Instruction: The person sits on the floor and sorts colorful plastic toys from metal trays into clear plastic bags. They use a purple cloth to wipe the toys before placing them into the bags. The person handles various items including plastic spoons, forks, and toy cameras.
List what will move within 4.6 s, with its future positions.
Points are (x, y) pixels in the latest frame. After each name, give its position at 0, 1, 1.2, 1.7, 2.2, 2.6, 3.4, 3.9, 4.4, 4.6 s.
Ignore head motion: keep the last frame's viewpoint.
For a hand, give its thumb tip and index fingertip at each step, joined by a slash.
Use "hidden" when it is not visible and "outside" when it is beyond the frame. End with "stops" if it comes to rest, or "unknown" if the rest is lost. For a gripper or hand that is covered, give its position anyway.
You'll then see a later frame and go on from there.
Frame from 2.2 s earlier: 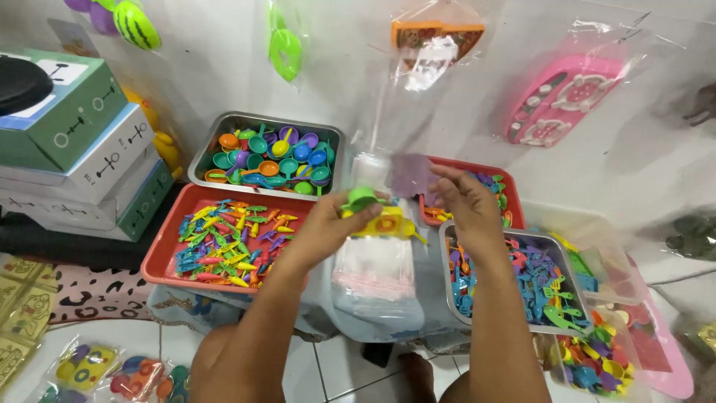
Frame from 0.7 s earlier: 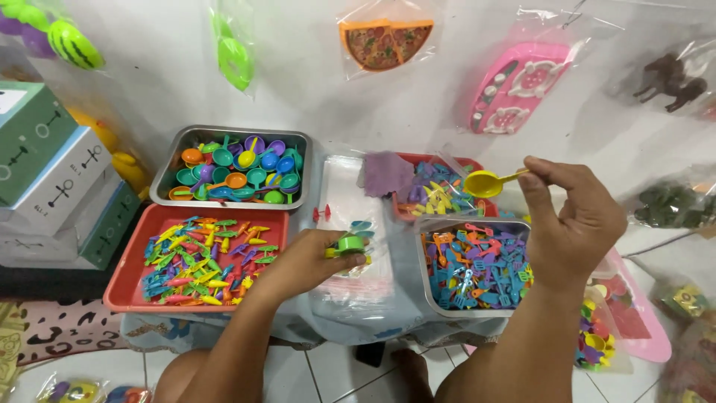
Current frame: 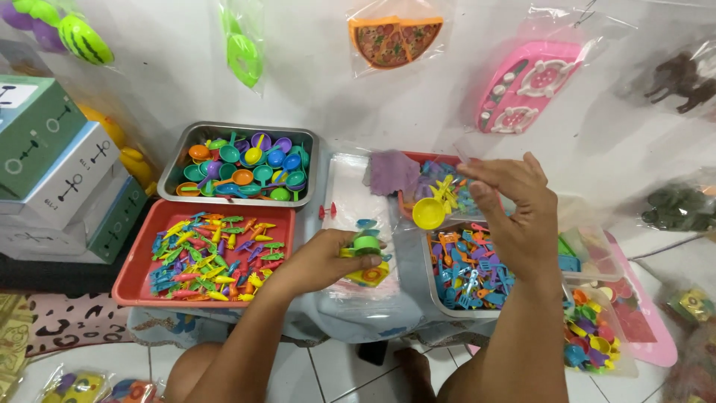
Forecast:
clear plastic bag with yellow toy stove and green pot: (375, 249) (378, 254) (378, 257) (375, 219) (294, 191) (307, 208) (373, 248) (376, 252) (373, 231) (373, 231)
yellow toy pan: (430, 213) (426, 227) (413, 252) (382, 219) (305, 177) (324, 197) (382, 260) (391, 258) (386, 241) (389, 239)
pair of small blue toy vegetables: (367, 226) (367, 226) (367, 226) (365, 227) (363, 228) (364, 225) (467, 191) (394, 239) (382, 217) (382, 212)
left hand: (374, 266)/(372, 261) (373, 275)/(373, 269) (377, 275)/(378, 270) (372, 232)/(370, 228) (298, 191)/(296, 186) (311, 212)/(309, 207) (363, 271)/(366, 261) (374, 264)/(376, 259) (366, 246)/(368, 244) (368, 245)/(370, 241)
right hand: (474, 175)/(460, 165) (433, 188)/(440, 186) (433, 178)/(443, 179) (390, 213)/(394, 203) (369, 230)/(369, 214) (373, 229)/(366, 224) (478, 196)/(493, 187) (460, 178)/(457, 143) (392, 207)/(393, 196) (392, 205)/(397, 198)

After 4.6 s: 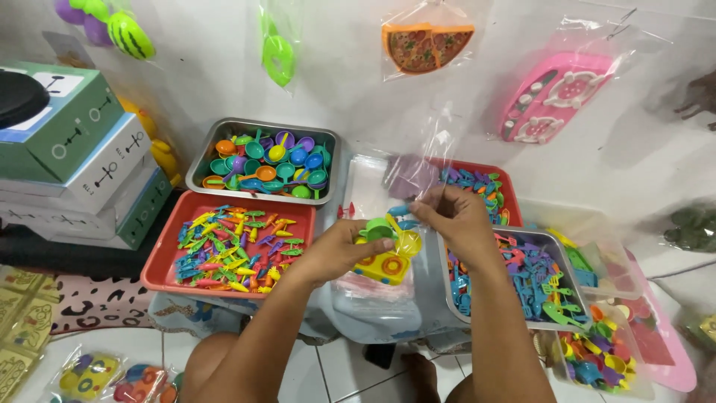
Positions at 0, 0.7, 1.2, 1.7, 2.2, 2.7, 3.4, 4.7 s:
clear plastic bag with yellow toy stove and green pot: (393, 233) (390, 225) (369, 227) (306, 199) (306, 208) (360, 234) (421, 248) (415, 234)
yellow toy pan: (408, 242) (406, 238) (383, 231) (321, 186) (325, 200) (377, 234) (426, 263) (433, 242)
pair of small blue toy vegetables: (403, 215) (395, 214) (375, 212) (314, 164) (315, 184) (371, 215) (425, 248) (426, 227)
pair of small red toy vegetables: (346, 210) (346, 210) (346, 210) (346, 210) (400, 189) (484, 156) (533, 178) (399, 214)
left hand: (388, 246)/(390, 243) (388, 263)/(392, 232) (375, 256)/(372, 230) (312, 205)/(307, 185) (312, 217)/(311, 197) (366, 247)/(367, 225) (409, 270)/(408, 260) (416, 254)/(415, 226)
right hand: (412, 209)/(418, 202) (412, 210)/(412, 200) (391, 202)/(386, 193) (378, 211)/(381, 197) (356, 215)/(354, 211) (496, 173)/(501, 163) (539, 189)/(542, 178) (443, 201)/(445, 197)

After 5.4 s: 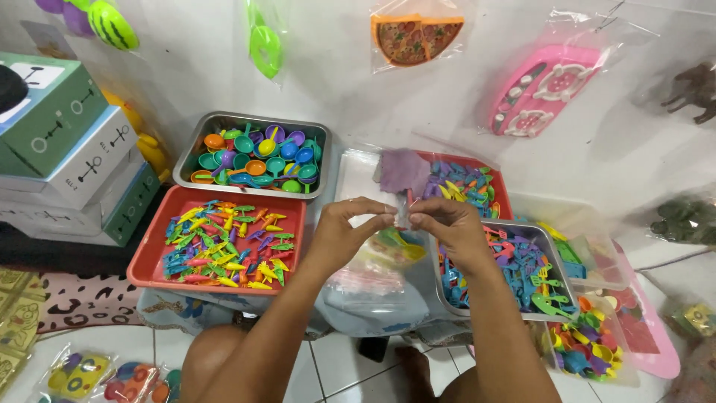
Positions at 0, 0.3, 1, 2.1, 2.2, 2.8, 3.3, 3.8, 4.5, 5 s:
clear plastic bag with yellow toy stove and green pot: (394, 237) (390, 225) (380, 223) (405, 231) (401, 221) (391, 208) (392, 218) (396, 232) (391, 215) (385, 214)
yellow toy pan: (413, 250) (409, 237) (394, 232) (419, 228) (414, 213) (403, 197) (404, 211) (416, 227) (410, 207) (402, 202)
pair of small blue toy vegetables: (405, 224) (402, 225) hidden (408, 214) (402, 198) (396, 181) (400, 194) (409, 208) (401, 188) (395, 185)
pair of small red toy vegetables: (389, 214) (390, 217) (370, 216) (378, 211) (373, 200) (363, 187) (367, 195) (379, 204) (366, 191) (362, 188)
left hand: (392, 222)/(392, 212) (382, 212)/(379, 201) (360, 199)/(348, 173) (387, 236)/(386, 219) (383, 223)/(382, 206) (387, 230)/(379, 197) (383, 241)/(381, 204) (386, 252)/(392, 215) (384, 236)/(382, 199) (371, 209)/(377, 199)
right hand: (414, 218)/(412, 207) (415, 219)/(413, 207) (418, 205)/(424, 194) (425, 198)/(423, 192) (431, 193)/(423, 175) (411, 212)/(412, 196) (428, 201)/(423, 198) (424, 202)/(425, 193) (404, 226)/(403, 210) (402, 216)/(404, 200)

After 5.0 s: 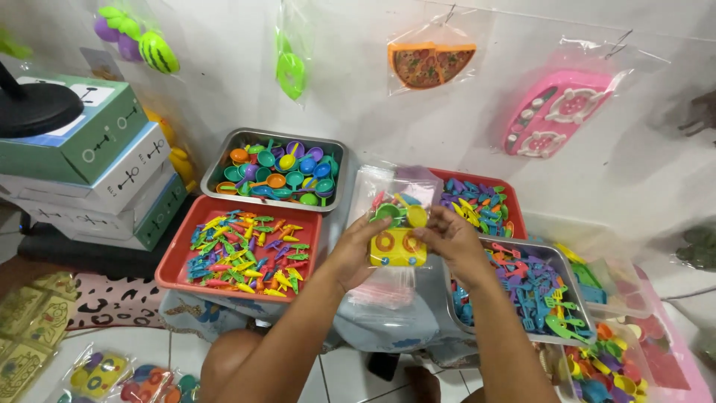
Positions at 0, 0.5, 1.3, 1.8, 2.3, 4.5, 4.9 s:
clear plastic bag with yellow toy stove and green pot: (399, 227) (392, 216) (395, 215) (391, 214) (386, 206) outside hidden
yellow toy pan: (416, 216) hidden hidden (407, 203) (405, 198) hidden hidden
pair of small blue toy vegetables: (409, 200) hidden hidden (398, 187) (393, 180) hidden hidden
pair of small red toy vegetables: (378, 201) (383, 201) (389, 202) (367, 189) (360, 187) hidden hidden
left hand: (386, 222)/(392, 213) (393, 222)/(391, 198) (398, 226)/(395, 199) (381, 211)/(379, 182) (389, 240)/(376, 222) outside outside
right hand: (416, 230)/(419, 214) (387, 234)/(391, 188) (389, 237)/(396, 188) (413, 226)/(410, 214) (435, 210)/(417, 195) (321, 256)/(328, 236) (256, 301)/(246, 280)

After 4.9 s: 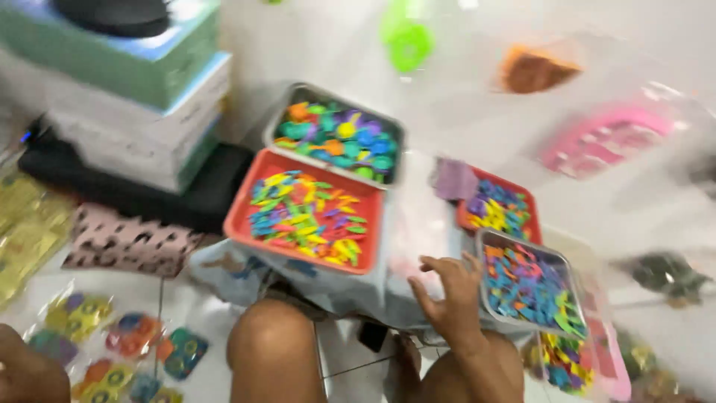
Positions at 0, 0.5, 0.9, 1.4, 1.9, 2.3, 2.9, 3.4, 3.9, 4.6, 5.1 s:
blue toy stove with yellow burners: hidden hidden (591, 213) (689, 265) outside (679, 261) (701, 314) (687, 325) hidden hidden outside
purple cloth: (453, 179) (453, 179) (453, 179) (453, 179) (453, 179) outside outside outside outside (688, 309) (657, 308)
left hand: (2, 329)/(14, 335) (335, 305)/(335, 267) (338, 322)/(325, 315) (395, 308)/(373, 300) (682, 340)/(671, 286) (701, 221)/(690, 214) outside/(715, 268) outside outside/(715, 317) outside outside
right hand: (415, 282)/(426, 261) (539, 289)/(540, 280) (598, 227)/(600, 215) (602, 231)/(622, 213) outside (694, 304)/outside outside outside outside outside outside

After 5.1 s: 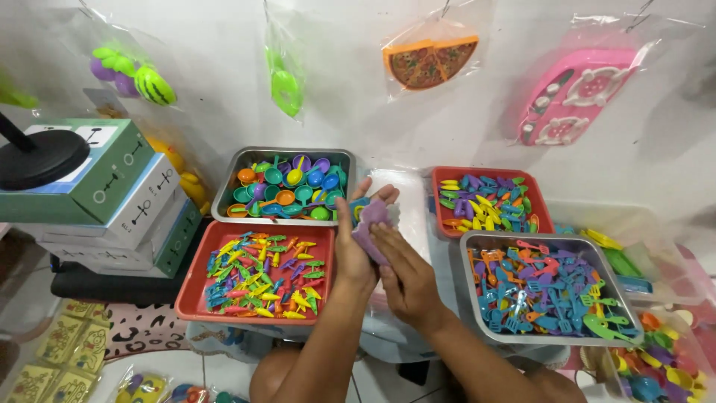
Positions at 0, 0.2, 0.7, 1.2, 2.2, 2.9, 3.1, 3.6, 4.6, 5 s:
blue toy stove with yellow burners: (360, 209) (375, 213) (374, 220) (374, 226) (403, 226) (435, 236) (433, 243) (408, 223) (406, 210) (399, 206)
purple cloth: (374, 229) (385, 231) (400, 212) (396, 238) (420, 226) (455, 213) (446, 215) (437, 219) (414, 235) (412, 236)
left hand: (336, 200)/(368, 179) (349, 201)/(385, 181) (381, 211)/(400, 212) (348, 196)/(371, 186) (377, 202)/(387, 212) (421, 222)/(437, 221) (421, 223)/(435, 224) (394, 213)/(407, 205) (392, 215)/(401, 196) (381, 212)/(394, 192)
right hand: (385, 263)/(374, 231) (386, 273)/(378, 233) (400, 257)/(398, 207) (389, 255)/(389, 231) (413, 242)/(413, 211) (444, 215)/(442, 214) (427, 216)/(431, 207) (438, 224)/(432, 211) (404, 244)/(395, 234) (399, 245)/(393, 237)

